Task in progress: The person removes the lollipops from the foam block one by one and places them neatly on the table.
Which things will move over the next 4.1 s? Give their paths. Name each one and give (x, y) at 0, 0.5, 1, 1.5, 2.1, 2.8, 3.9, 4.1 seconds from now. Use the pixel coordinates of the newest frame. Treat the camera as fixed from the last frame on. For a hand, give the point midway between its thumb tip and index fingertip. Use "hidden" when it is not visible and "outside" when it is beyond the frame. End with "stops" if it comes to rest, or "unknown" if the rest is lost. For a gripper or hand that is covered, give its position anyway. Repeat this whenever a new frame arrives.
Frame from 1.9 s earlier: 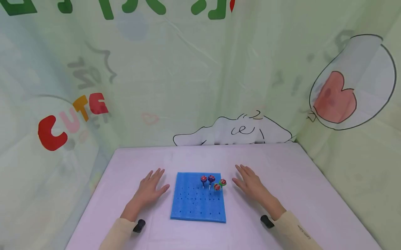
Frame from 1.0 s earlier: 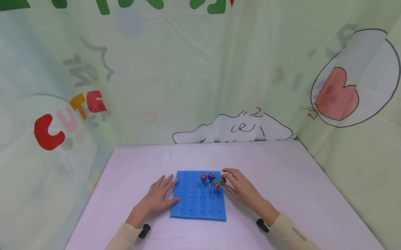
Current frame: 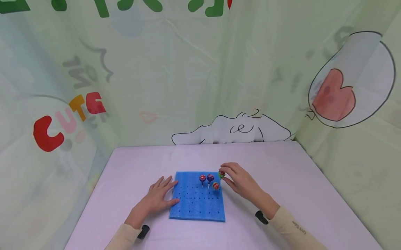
green lollipop: (222, 174) (225, 175) (225, 181) (230, 184) (237, 187) (236, 187) hidden hidden
right hand: (231, 175) (234, 176) (234, 182) (238, 184) (245, 188) (244, 188) (231, 179) (227, 184)

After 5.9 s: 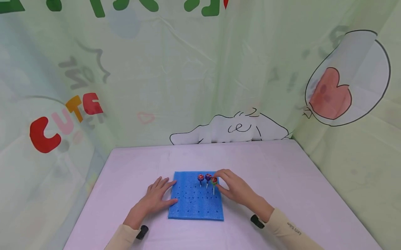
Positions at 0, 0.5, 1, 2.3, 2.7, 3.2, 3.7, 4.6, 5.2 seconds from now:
green lollipop: (214, 181) (213, 187) (212, 192) (234, 186) (238, 186) stops
right hand: (224, 183) (222, 188) (221, 192) (243, 187) (248, 186) (251, 186) (250, 186) (249, 183) (240, 181)

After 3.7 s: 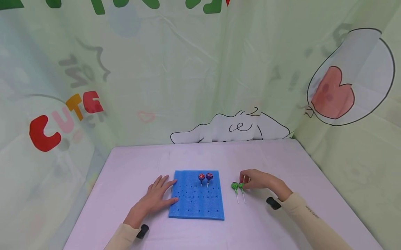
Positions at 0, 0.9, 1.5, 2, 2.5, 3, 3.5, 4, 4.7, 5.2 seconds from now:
purple lollipop: (209, 176) (209, 176) (209, 176) (209, 176) (209, 176) (209, 177) (209, 178) (212, 175) (216, 183) (227, 183)
right hand: (251, 185) (250, 182) (241, 180) (226, 176) (219, 178) (218, 178) (219, 178) (221, 176) (226, 184) (238, 184)

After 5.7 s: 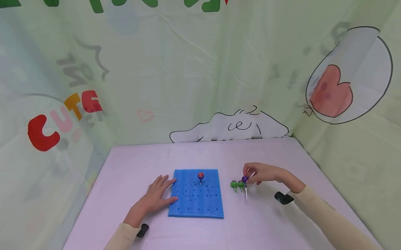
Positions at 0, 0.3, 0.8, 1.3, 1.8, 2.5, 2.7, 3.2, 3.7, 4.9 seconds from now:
right hand: (254, 180) (260, 183) (259, 184) (256, 182) (240, 173) (213, 174) (210, 175) (210, 176) (209, 175) (209, 171)

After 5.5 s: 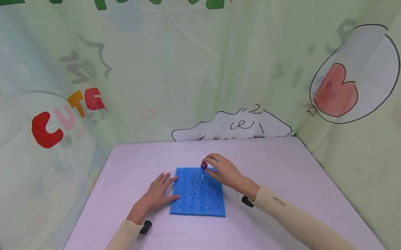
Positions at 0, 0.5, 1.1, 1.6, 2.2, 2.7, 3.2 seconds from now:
purple lollipop: (204, 165) (204, 175) (208, 175) (216, 176) (230, 176) (243, 177) (255, 179)
right hand: (213, 167) (213, 176) (217, 176) (225, 176) (239, 177) (252, 178) (264, 180)

